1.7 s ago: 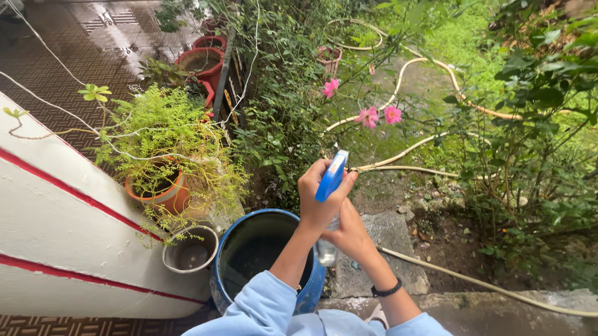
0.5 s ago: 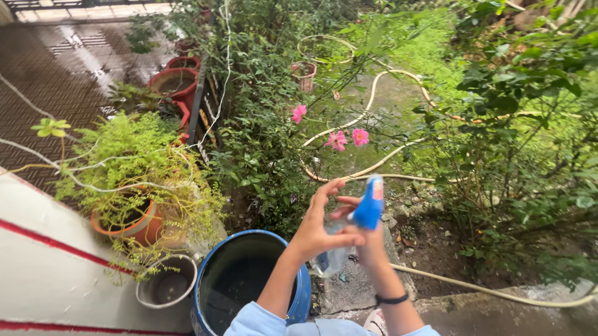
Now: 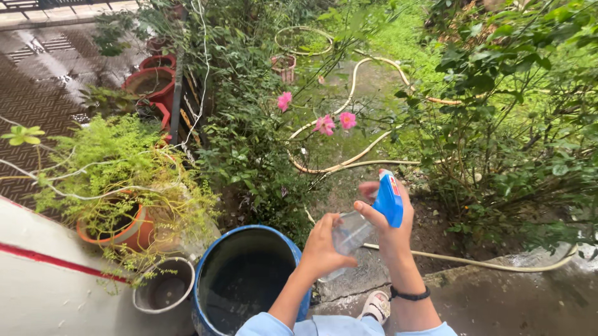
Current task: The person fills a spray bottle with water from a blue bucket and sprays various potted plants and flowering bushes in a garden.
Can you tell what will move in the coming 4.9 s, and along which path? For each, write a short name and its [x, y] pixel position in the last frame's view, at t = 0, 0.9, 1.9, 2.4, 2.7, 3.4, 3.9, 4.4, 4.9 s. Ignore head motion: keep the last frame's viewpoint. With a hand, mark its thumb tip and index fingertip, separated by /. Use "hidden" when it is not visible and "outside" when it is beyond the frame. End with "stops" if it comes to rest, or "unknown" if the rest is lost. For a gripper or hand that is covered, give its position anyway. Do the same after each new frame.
clear spray bottle with blue trigger head: [363, 222] [305, 252] [259, 266] [251, 261] [264, 248] [261, 215] [245, 165] [272, 159] [418, 223]
left hand: [355, 261]/[340, 221] [303, 283]/[287, 254] [268, 294]/[249, 269] [261, 289]/[242, 263] [271, 278]/[257, 248] [277, 242]/[257, 215] [267, 190]/[242, 176] [290, 187]/[255, 166] [414, 246]/[393, 203]
right hand: [356, 205]/[380, 173] [313, 218]/[320, 216] [251, 248]/[248, 239] [242, 248]/[235, 225] [258, 232]/[258, 221] [249, 201]/[246, 185] [222, 141]/[221, 133] [257, 136]/[264, 125] [415, 204]/[436, 183]

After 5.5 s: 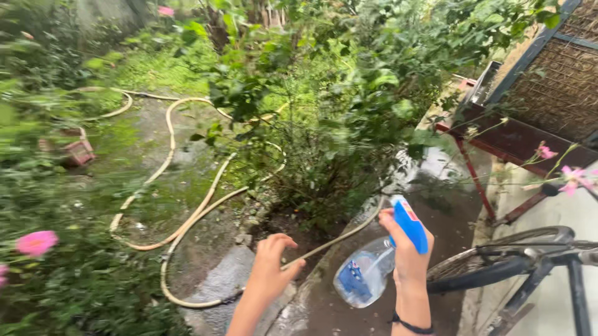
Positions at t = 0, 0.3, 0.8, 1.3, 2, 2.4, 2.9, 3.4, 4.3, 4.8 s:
clear spray bottle with blue trigger head: [383, 254] [422, 227] [438, 218] [459, 241] [498, 261] [520, 265] [485, 270] [429, 263] [421, 250] [407, 260]
left hand: [303, 264]/[293, 245] [324, 233]/[316, 222] [330, 215]/[322, 209] [357, 209]/[349, 196] [427, 211]/[429, 198] [422, 214]/[422, 205] [403, 201]/[398, 194] [365, 206]/[359, 201] [341, 211]/[337, 202] [324, 199]/[316, 186]
right hand: [386, 215]/[387, 210] [425, 197]/[428, 195] [452, 192]/[456, 189] [486, 218]/[493, 215] [518, 234]/[526, 229] [558, 244]/[573, 239] [496, 240]/[502, 237] [443, 233]/[444, 229] [417, 224]/[420, 218] [396, 235]/[396, 230]

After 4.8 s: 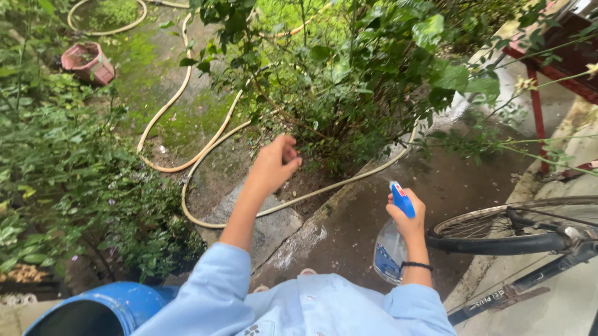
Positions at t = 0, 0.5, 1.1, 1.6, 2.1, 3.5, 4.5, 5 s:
clear spray bottle with blue trigger head: [395, 233] [389, 234] [385, 231] [366, 230] [304, 218] outside outside outside
left hand: [299, 159]/[292, 142] [300, 168]/[290, 134] [287, 200]/[273, 166] [281, 203]/[267, 179] [302, 232]/[283, 192] outside outside outside
right hand: [389, 204]/[392, 197] [383, 204]/[386, 197] [383, 199]/[383, 194] [358, 203]/[357, 197] [289, 210]/[291, 199] outside outside outside

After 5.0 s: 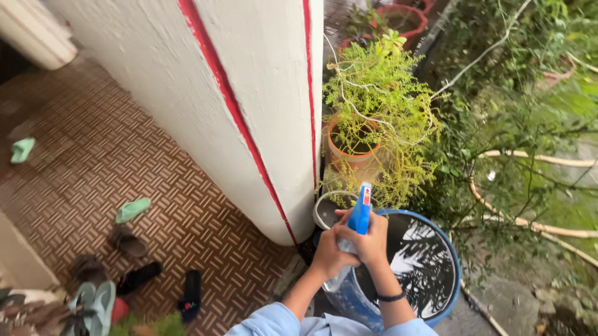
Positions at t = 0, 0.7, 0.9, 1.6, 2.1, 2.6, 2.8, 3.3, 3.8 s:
clear spray bottle with blue trigger head: [349, 240] [323, 234] [327, 239] [359, 250] [391, 264] [375, 266] [378, 256] [374, 236] [343, 237]
left hand: [359, 261]/[357, 232] [329, 254]/[330, 228] [329, 257]/[329, 239] [371, 257]/[368, 219] [421, 233]/[410, 217] [394, 231]/[382, 220] [399, 225]/[385, 217] [396, 204]/[377, 199] [355, 197]/[344, 192]
right hand: [339, 229]/[345, 223] [315, 218]/[323, 208] [319, 219]/[327, 212] [361, 294]/[365, 240] [378, 313]/[386, 267] [374, 286]/[392, 241] [358, 281]/[374, 244] [357, 260]/[370, 225] [363, 260]/[379, 225]

